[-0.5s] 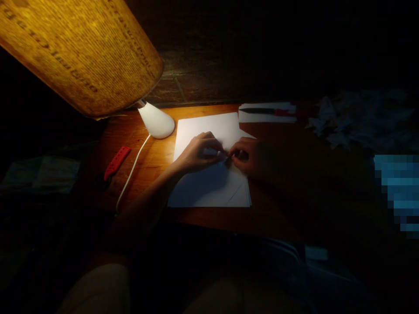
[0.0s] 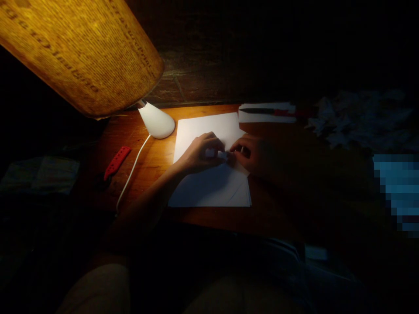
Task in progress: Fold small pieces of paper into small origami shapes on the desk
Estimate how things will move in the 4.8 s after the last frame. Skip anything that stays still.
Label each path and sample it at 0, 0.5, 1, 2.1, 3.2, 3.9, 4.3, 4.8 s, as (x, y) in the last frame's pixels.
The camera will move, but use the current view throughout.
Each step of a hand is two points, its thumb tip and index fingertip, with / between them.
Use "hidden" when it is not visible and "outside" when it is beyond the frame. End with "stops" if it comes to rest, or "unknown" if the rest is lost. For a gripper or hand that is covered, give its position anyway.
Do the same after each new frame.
small white origami figure: (225, 156) (224, 157) (223, 158) (221, 154) (221, 155) (228, 150) (231, 142) (230, 146)
left hand: (222, 159)/(222, 153) (224, 161)/(222, 154) (212, 147)/(214, 145) (207, 145)/(208, 142) (210, 144)/(211, 142) (223, 157)/(223, 154) (218, 154)/(228, 140) (220, 149)/(230, 143)
right hand: (234, 154)/(230, 153) (235, 153)/(230, 153) (232, 153)/(230, 155) (234, 170)/(223, 157) (233, 169)/(224, 159) (231, 165)/(222, 138) (231, 175)/(212, 156) (239, 153)/(235, 149)

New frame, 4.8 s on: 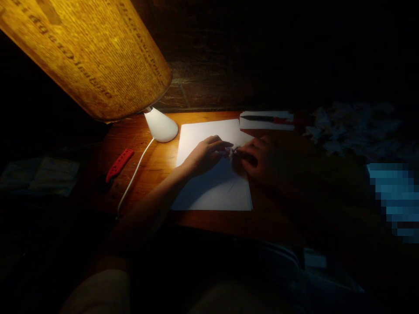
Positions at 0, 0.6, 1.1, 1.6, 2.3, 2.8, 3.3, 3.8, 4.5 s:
small white origami figure: (231, 151) (227, 148) (236, 154) (227, 155) (226, 156) (225, 156) (224, 156) (221, 147) (221, 138)
left hand: (222, 154)/(232, 148) (227, 153)/(227, 152) (229, 152)/(228, 148) (210, 149)/(219, 147) (209, 148)/(212, 144) (209, 149)/(212, 144) (209, 148)/(212, 144) (205, 147)/(210, 143) (217, 150)/(219, 140)
right hand: (240, 158)/(237, 154) (241, 156)/(240, 141) (234, 162)/(231, 150) (242, 164)/(233, 157) (239, 170)/(229, 160) (238, 170)/(225, 154) (238, 170)/(225, 155) (238, 172)/(225, 160) (237, 170)/(226, 160)

